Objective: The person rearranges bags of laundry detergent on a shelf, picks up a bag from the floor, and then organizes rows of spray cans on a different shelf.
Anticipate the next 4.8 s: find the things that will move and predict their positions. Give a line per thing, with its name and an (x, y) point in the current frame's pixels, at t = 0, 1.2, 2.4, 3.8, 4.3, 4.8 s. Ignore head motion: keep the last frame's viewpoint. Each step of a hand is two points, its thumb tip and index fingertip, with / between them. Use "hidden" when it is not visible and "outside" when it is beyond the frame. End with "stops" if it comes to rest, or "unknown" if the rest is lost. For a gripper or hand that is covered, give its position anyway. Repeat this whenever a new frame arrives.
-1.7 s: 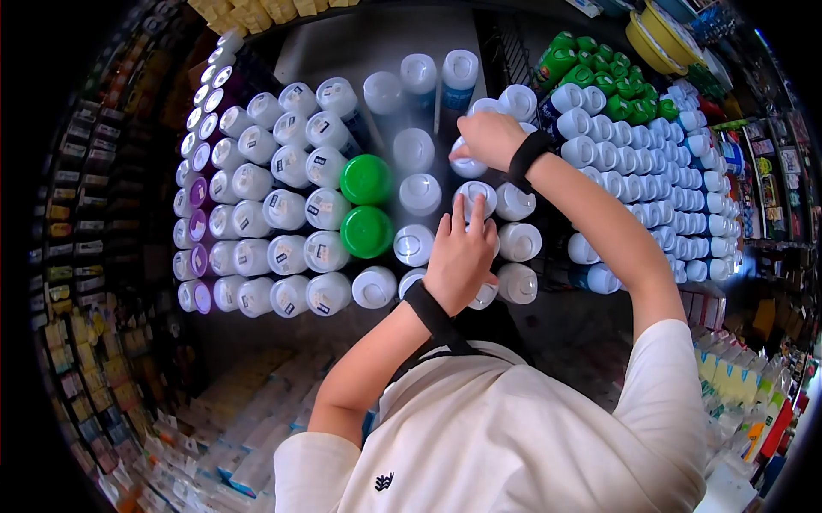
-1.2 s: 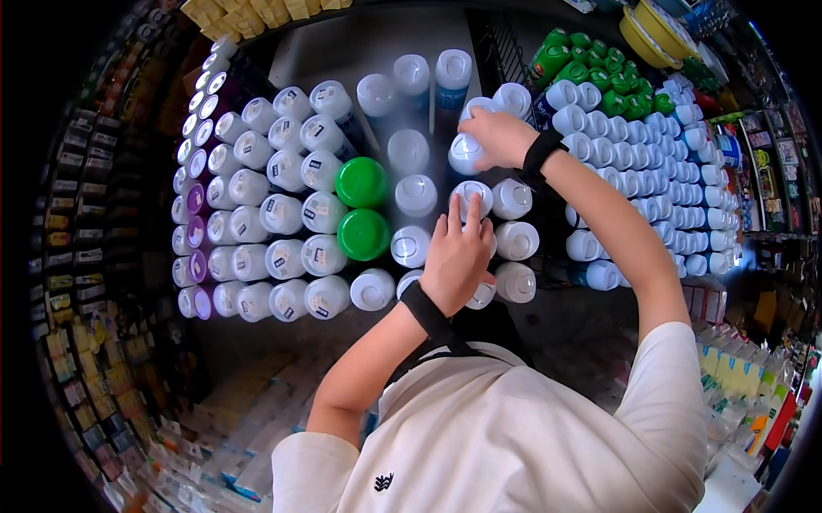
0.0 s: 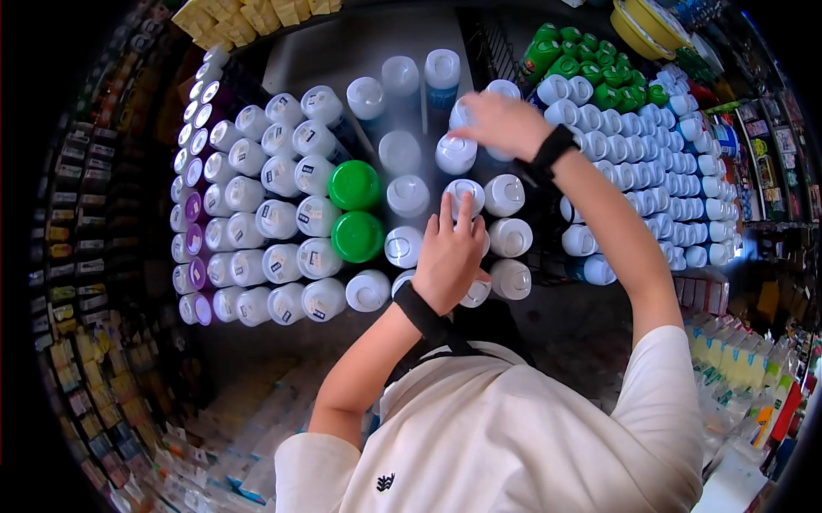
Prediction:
white-capped teal spray can: (366, 99) (366, 99) (366, 99) (361, 98) (369, 107) (385, 120)
left hand: (479, 273)/(480, 220) (481, 274)/(485, 219) (519, 271)/(534, 203) (437, 196)/(414, 144) (429, 194)/(407, 147) (429, 197)/(407, 148)
right hand: (460, 137)/(468, 107) (504, 156)/(498, 137) (499, 161)/(497, 134) (371, 110)/(351, 82) (382, 110)/(348, 94) (399, 120)/(366, 105)

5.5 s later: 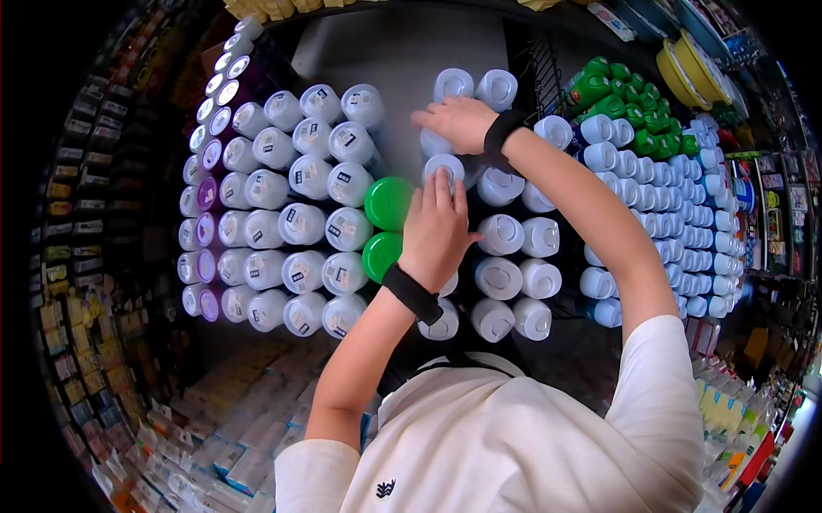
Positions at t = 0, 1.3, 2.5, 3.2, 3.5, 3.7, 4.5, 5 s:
white-capped teal spray can: (552, 133) (552, 133) (552, 133) (552, 133) (547, 140) (545, 147) stops
left hand: (472, 233)/(459, 180) (511, 262)/(511, 206) (513, 266)/(509, 204) (513, 267)/(511, 210) (512, 261)/(518, 214) (512, 264)/(519, 212) (525, 262)/(531, 211) (542, 226)/(549, 168)
right hand: (453, 140)/(420, 123) (492, 133)/(508, 111) (487, 143)/(500, 118) (529, 123)/(525, 84) (548, 155)/(538, 124) (554, 161)/(533, 134) (553, 144)/(531, 116) (503, 105)/(483, 76)

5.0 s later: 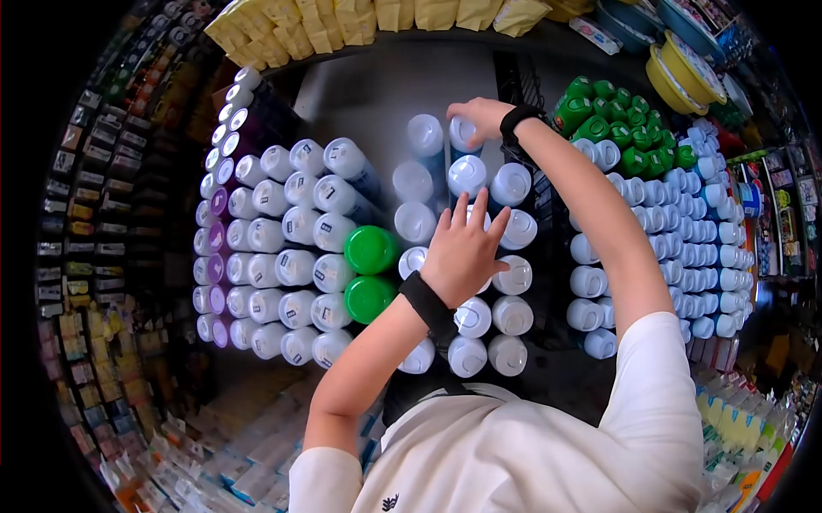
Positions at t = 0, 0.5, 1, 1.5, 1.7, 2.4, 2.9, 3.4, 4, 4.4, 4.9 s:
white-capped teal spray can: (465, 132) (497, 140) (497, 134) (497, 138) (498, 142) (500, 142) (507, 143) stops
white-capped teal spray can: (425, 135) (425, 135) (425, 135) (425, 135) (425, 135) (425, 135) (422, 137) (445, 137) (461, 141) (464, 144) (466, 136)
left hand: (502, 266)/(504, 209) (504, 238)/(522, 191) (504, 228)/(514, 178) (505, 227)/(512, 181) (505, 228)/(513, 181) (508, 228)/(509, 182) (505, 231)/(506, 185) (504, 229)/(508, 181) (505, 228)/(507, 181) stops
right hand: (471, 145)/(451, 118) (508, 151)/(487, 124) (494, 146)/(498, 118) (492, 144)/(500, 122) (493, 148)/(489, 125) (498, 153)/(490, 129) (424, 151)/(401, 128) (460, 136)/(433, 130) (476, 144)/(447, 133) (480, 148)/(451, 137) (471, 138)/(450, 110)

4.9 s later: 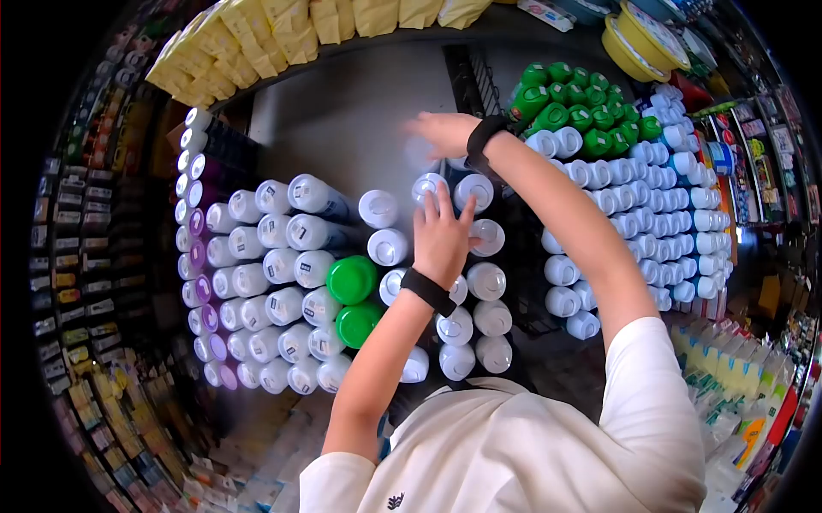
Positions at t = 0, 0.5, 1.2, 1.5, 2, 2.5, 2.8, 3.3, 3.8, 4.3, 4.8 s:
white-capped teal spray can: (582, 324) (582, 324) (582, 324) (582, 324) (582, 324) (582, 324) (584, 324) (570, 327) (558, 324) (567, 327) (560, 324)
left hand: (471, 235)/(472, 195) (460, 240)/(464, 206) (407, 420)/(405, 406) (401, 436)/(407, 427) (467, 446)/(478, 437) (563, 365)/(570, 344) (584, 346)/(589, 325) (568, 344)/(573, 325) (563, 344)/(565, 327) (575, 347)/(574, 328) (569, 342)/(569, 326)
right hand: (427, 156)/(403, 131) (598, 248)/(603, 222) (559, 376)/(561, 365) (569, 421)/(576, 411) (585, 422)/(592, 412) (614, 352)/(622, 340) (596, 345)/(607, 330) (590, 349)/(597, 335) (614, 346)/(617, 334) (611, 338)/(634, 325) (600, 330)/(624, 318)

